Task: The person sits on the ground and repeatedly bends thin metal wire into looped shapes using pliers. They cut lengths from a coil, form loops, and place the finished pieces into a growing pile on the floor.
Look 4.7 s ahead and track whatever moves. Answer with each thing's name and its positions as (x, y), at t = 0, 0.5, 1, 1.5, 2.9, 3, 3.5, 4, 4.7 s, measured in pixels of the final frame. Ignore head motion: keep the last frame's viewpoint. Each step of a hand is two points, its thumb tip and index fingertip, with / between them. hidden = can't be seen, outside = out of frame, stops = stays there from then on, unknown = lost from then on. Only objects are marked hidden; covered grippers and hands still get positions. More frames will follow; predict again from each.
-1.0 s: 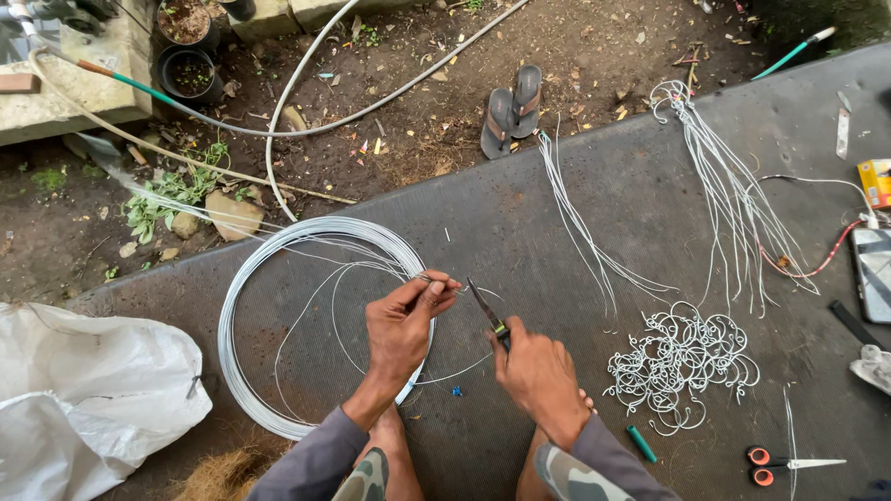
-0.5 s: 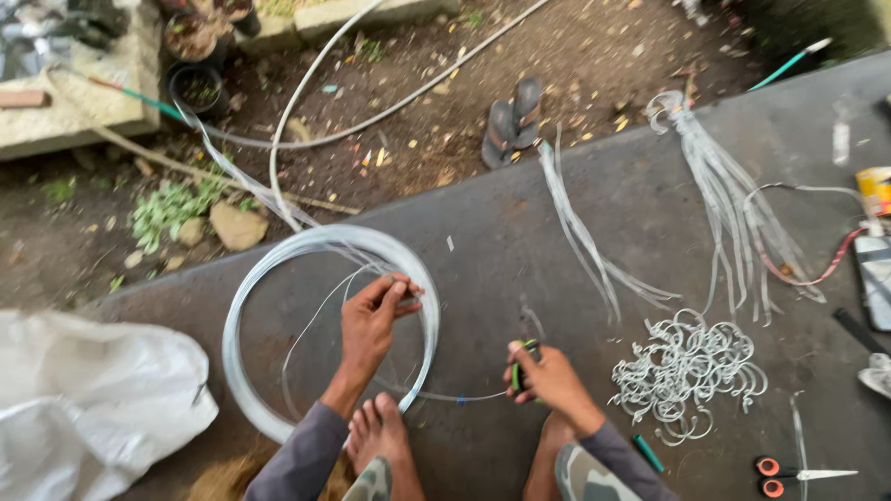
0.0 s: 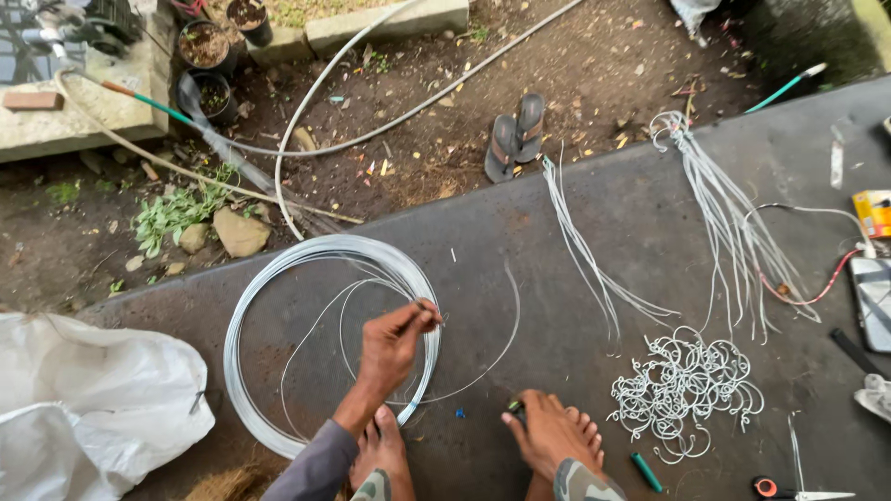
green and black pliers: (517, 409) (496, 410) stops
long multi-strand wire hanger: (290, 205) (466, 229) (801, 185) hidden hidden hidden hidden hidden hidden
bunch of looped wire lengths: (579, 252) (579, 252) (579, 252) (579, 252) (511, 259) (496, 264) (465, 268) (442, 269) (483, 273)
single looped wire length: hidden hidden hidden hidden (617, 264) (617, 264) (617, 264) (617, 264) (647, 261)
left hand: (427, 315)/(434, 310) (514, 415)/(521, 394) (433, 375)/(441, 361) (416, 379)/(433, 364) (526, 256)/(525, 249) (512, 255)/(521, 256) (473, 248)/(484, 251) (444, 245)/(453, 248) (483, 256)/(500, 247)
right hand: (509, 418)/(529, 398) (546, 326)/(528, 317) (819, 221)/(816, 212) (687, 235)/(717, 215) (550, 362)/(556, 345) (552, 361)/(560, 345) (637, 292)/(631, 273) (617, 307)/(628, 285) (657, 276)/(662, 272)

